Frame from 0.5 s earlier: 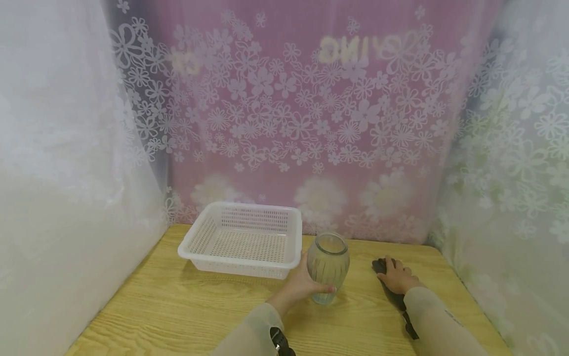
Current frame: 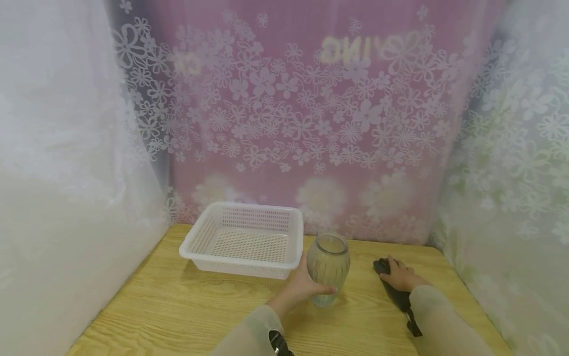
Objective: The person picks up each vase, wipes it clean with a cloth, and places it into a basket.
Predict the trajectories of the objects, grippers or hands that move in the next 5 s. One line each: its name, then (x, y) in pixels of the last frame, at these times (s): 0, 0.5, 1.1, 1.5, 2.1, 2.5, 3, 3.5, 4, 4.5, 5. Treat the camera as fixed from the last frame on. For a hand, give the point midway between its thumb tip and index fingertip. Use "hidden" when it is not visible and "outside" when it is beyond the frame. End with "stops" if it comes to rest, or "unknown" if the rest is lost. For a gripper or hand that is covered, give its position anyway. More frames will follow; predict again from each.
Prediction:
clear ribbed glass vase: (328, 269) (327, 267) (319, 260) (309, 246) (277, 222) (251, 209) (239, 204) (236, 201) (237, 203) (240, 207) (243, 213)
left hand: (330, 266) (328, 264) (324, 257) (315, 244) (287, 226) (261, 211) (244, 206) (239, 204) (239, 206) (241, 211) (242, 216)
right hand: (389, 264) (389, 257) (374, 247) (361, 240) (342, 235) (325, 235) (305, 237) (292, 237) (283, 241) (280, 246) (277, 250)

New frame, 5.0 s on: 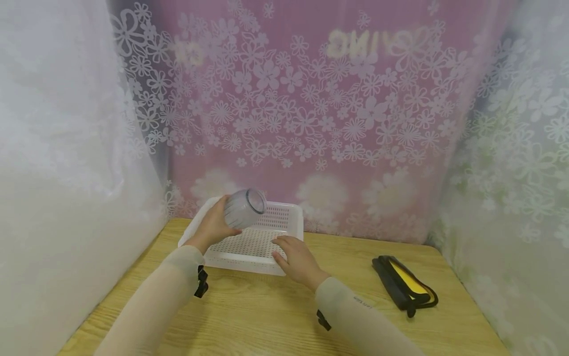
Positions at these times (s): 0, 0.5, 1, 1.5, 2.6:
clear ribbed glass vase: (244, 210) (246, 217) (249, 226) (249, 236) (251, 240)
left hand: (243, 212) (245, 218) (245, 227) (246, 234) (247, 237)

